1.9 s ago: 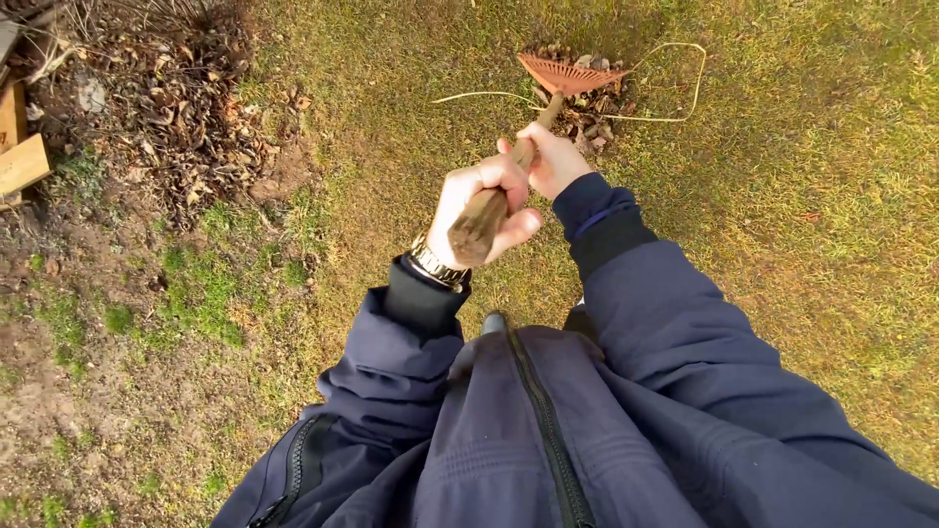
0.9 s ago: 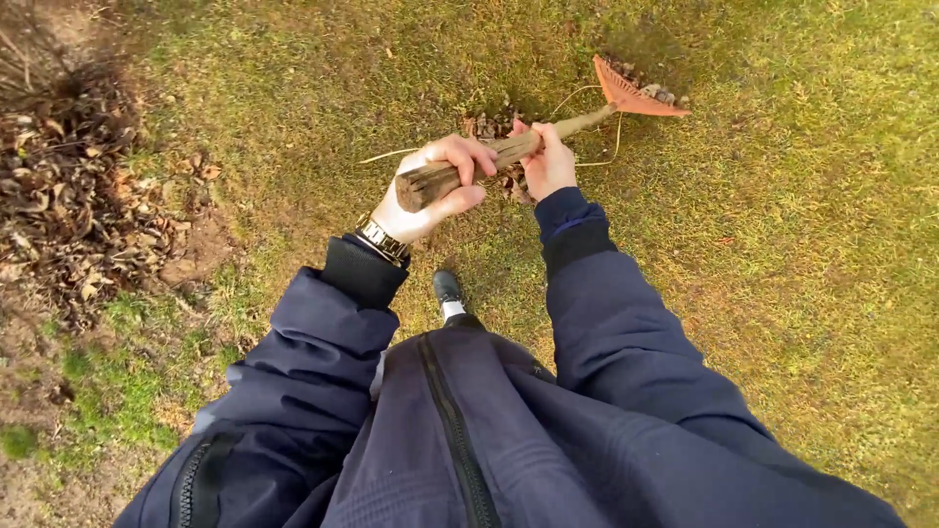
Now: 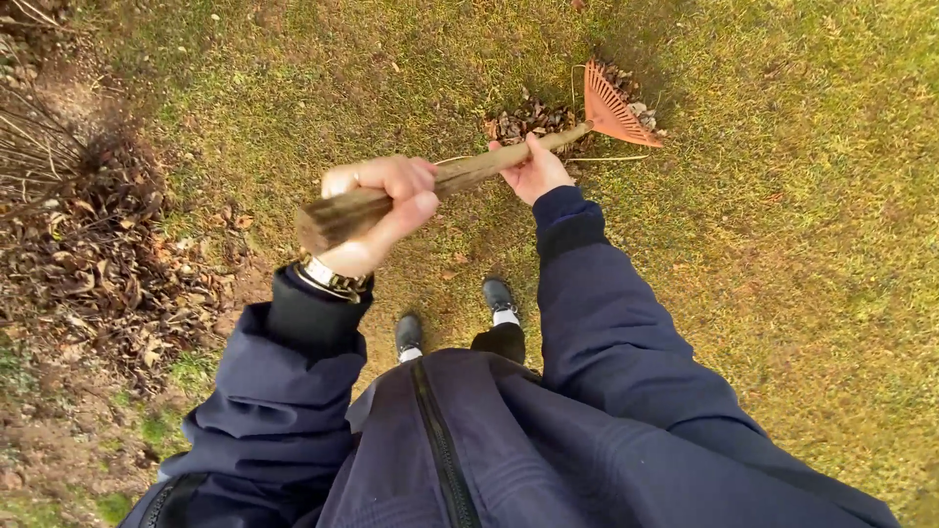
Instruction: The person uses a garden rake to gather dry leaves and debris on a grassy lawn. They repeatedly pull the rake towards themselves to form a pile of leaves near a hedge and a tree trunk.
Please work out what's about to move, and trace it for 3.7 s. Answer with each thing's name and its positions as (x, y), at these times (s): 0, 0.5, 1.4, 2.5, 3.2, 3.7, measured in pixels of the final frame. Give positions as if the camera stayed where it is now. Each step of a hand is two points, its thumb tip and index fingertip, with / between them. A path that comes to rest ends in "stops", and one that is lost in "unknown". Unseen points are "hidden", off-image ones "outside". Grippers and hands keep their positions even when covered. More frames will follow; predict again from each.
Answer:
orange leaf rake with wooden handle: (514, 154) (342, 197) (480, 168) (559, 140) (238, 106) (261, 112)
small pile of dry leaves: (531, 126) (510, 150) (514, 130) (514, 130) (446, 126) (414, 118)
long thin bent yellow twig: (594, 160) (450, 160) (577, 140) (577, 140) (473, 84) (438, 144)
left hand: (431, 201)/(413, 228) (64, 263)/(49, 295) (288, 205)/(273, 211) (472, 106)/(446, 118) outside outside
right hand: (530, 130)/(512, 142) (386, 169)/(374, 177) (513, 144)/(504, 154) (586, 148)/(573, 156) (312, 103)/(309, 111) (340, 115)/(343, 122)

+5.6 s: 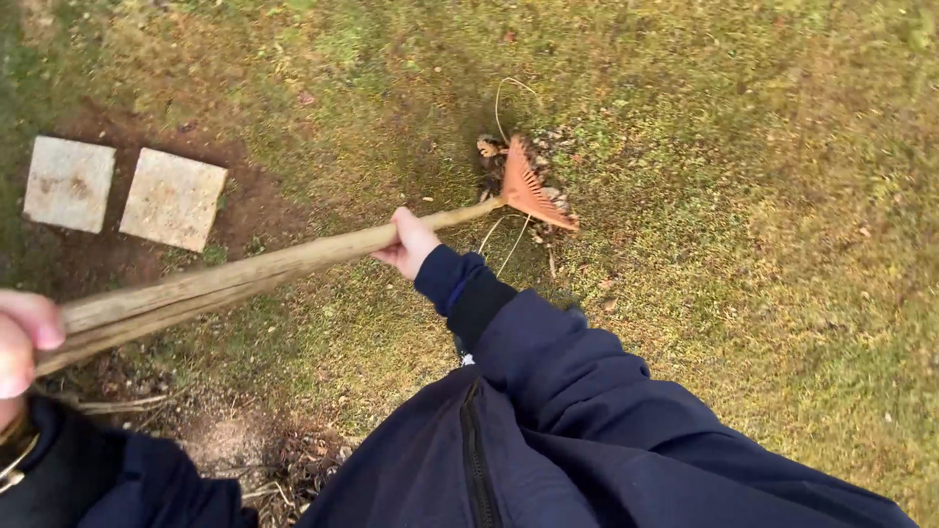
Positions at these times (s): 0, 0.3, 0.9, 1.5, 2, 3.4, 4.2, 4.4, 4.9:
orange leaf rake with wooden handle: (379, 238) (453, 197) (506, 195) (472, 306) (399, 446) (408, 469) (397, 398) (419, 368) (465, 372)
small pile of dry leaves: (521, 179) (512, 163) (512, 163) (513, 214) (485, 307) (493, 302) (430, 297) stops
long thin bent yellow twig: (516, 238) (519, 224) (519, 224) (515, 299) (471, 477) (505, 470) (484, 444) stops
right hand: (391, 220)/(390, 225) (465, 168)/(463, 178) (503, 173)/(507, 180) (468, 262)/(476, 259) (407, 380)/(414, 376) (403, 387)/(410, 391) (375, 335)/(390, 311) (396, 323)/(408, 295) (435, 329)/(441, 311)

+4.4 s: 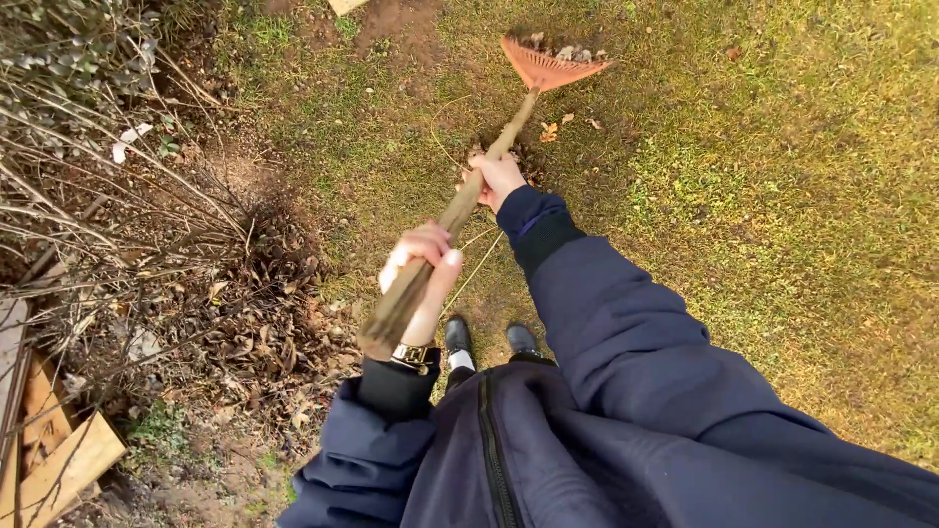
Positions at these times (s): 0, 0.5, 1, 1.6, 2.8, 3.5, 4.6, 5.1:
orange leaf rake with wooden handle: (472, 185) (499, 229) (462, 360) (467, 440) (450, 377) (601, 310) (594, 258) (500, 318)
small pile of dry leaves: (506, 158) (506, 158) (532, 228) (529, 251) (510, 218) (495, 212) stops
long thin bent yellow twig: (496, 239) (496, 239) (543, 332) (615, 457) (611, 388) outside stops
left hand: (446, 261)/(445, 266) (493, 316)/(488, 339) outside outside outside (521, 461)/(527, 458) (547, 304)/(546, 314) (344, 402)/(364, 411)
right hand: (467, 159)/(491, 153) (486, 200)/(500, 196) (484, 306)/(497, 282) (452, 361)/(457, 372) (431, 328)/(430, 335) (594, 246)/(597, 245) (623, 219)/(612, 225) (521, 274)/(511, 278)

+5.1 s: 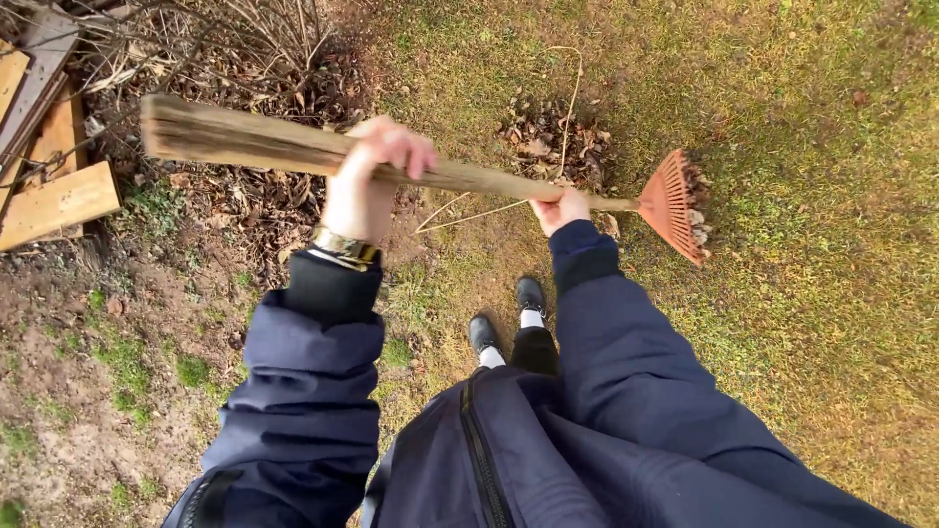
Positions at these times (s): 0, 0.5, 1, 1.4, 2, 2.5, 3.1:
orange leaf rake with wooden handle: (536, 191) (488, 183) (544, 141) (539, 223) (516, 389) (543, 417) (564, 342)
small pile of dry leaves: (558, 144) (558, 144) (558, 144) (558, 144) (562, 203) (561, 236) (573, 246)
left hand: (387, 136)/(397, 161) (301, 265)/(310, 266) (556, 212)/(538, 200) (554, 324)/(533, 339) outside outside (520, 470)/(509, 491)
right hand: (562, 185)/(550, 187) (512, 164)/(509, 169) (551, 119)/(552, 126) (538, 186)/(539, 189) (519, 294)/(519, 293) (538, 298)/(540, 297) (563, 269)/(561, 270)

